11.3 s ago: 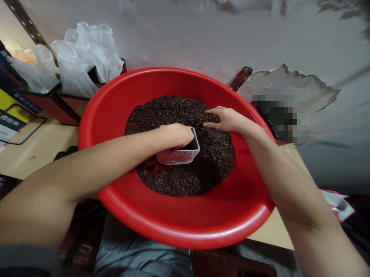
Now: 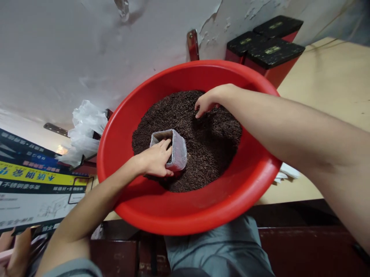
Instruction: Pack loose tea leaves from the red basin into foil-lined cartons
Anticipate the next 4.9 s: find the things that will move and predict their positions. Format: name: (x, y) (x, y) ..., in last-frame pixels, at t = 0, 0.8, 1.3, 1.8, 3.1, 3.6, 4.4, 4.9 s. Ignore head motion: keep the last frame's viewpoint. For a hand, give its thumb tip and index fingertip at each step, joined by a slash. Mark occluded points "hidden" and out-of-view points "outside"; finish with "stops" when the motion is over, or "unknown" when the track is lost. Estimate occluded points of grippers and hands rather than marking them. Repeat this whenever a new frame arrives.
left hand: (172, 174)/(175, 148) (175, 170)/(171, 158) (184, 163)/(171, 158) (188, 175)/(174, 149) (146, 134)/(158, 129) (128, 125)/(137, 118) (141, 130)/(148, 123) (141, 128)/(149, 123)
right hand: (195, 119)/(199, 114) (196, 119)/(200, 113) (195, 121)/(197, 113) (185, 139)/(178, 114) (185, 122)/(179, 117) (152, 144)/(147, 135) (148, 144)/(149, 143) (159, 117)/(156, 114)

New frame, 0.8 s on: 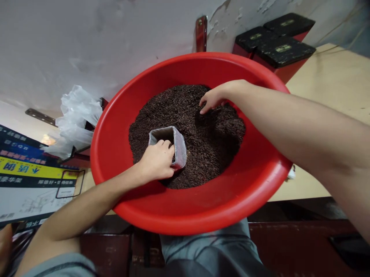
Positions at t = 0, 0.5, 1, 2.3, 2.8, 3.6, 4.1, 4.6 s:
left hand: (176, 165)/(171, 153) (186, 159)/(172, 154) (189, 171)/(174, 144) (148, 127)/(161, 122) (127, 115)/(137, 108) (141, 121)/(149, 114) (142, 120)/(150, 115) (147, 123)/(155, 120)
right hand: (198, 115)/(202, 109) (197, 117)/(199, 108) (185, 135)/(179, 108) (187, 117)/(181, 111) (154, 137)/(149, 128) (150, 138)/(151, 136) (162, 109)/(158, 106) (197, 147)/(190, 125)

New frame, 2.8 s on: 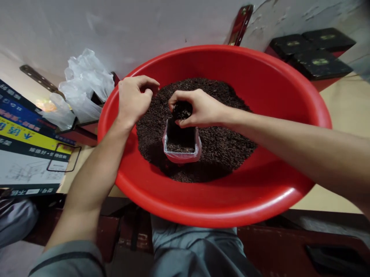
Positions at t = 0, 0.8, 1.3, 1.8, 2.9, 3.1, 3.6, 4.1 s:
left hand: (148, 93)/(161, 88) (160, 104)/(170, 99) (162, 103)/(170, 99) (167, 107)/(174, 106) (167, 124)/(177, 122) (171, 121)/(180, 114) (169, 109)/(173, 109) (192, 165)/(186, 127)
right hand: (176, 123)/(172, 112) (172, 123)/(171, 122) (187, 95)/(182, 91) (206, 144)/(202, 121) (170, 128)/(168, 117) (170, 130)/(170, 122) (168, 127)/(170, 124) (197, 99)/(207, 97)

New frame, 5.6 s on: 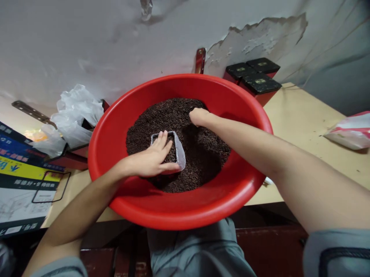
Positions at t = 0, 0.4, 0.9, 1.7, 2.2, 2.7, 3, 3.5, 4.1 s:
left hand: (176, 165)/(171, 139) (157, 136)/(159, 128) (156, 134)/(156, 131) (163, 133)/(162, 130) (149, 154)/(145, 151) (149, 151)/(147, 149) (157, 141)/(156, 139) (149, 154)/(144, 149) (150, 137)/(149, 135)
right hand: (198, 124)/(194, 121) (163, 132)/(153, 129) (164, 135)/(154, 134) (201, 147)/(190, 139) (174, 129)/(169, 126) (179, 123)/(170, 119) (205, 137)/(203, 132) (176, 131)/(175, 125) (168, 131)/(162, 130)

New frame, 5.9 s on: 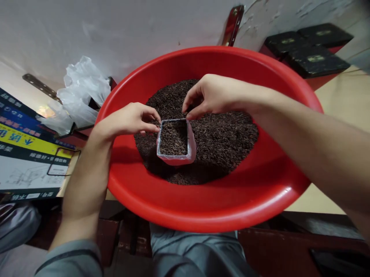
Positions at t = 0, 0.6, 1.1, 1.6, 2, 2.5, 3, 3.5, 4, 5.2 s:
left hand: (158, 131)/(159, 126) (168, 119)/(170, 114) (195, 143)/(184, 113) (193, 143)/(186, 114) (172, 111)/(175, 133) (174, 112)/(171, 128) (151, 101)/(148, 85) (171, 151)/(169, 139) (162, 144)/(164, 135) (154, 145)/(152, 135)
right hand: (188, 121)/(186, 114) (177, 127)/(173, 121) (180, 97)/(183, 92) (190, 111)/(186, 107) (190, 141)/(182, 134) (184, 131)/(182, 118) (179, 100)/(177, 101) (165, 126)/(169, 122) (184, 110)/(172, 114) (181, 154)/(177, 133)

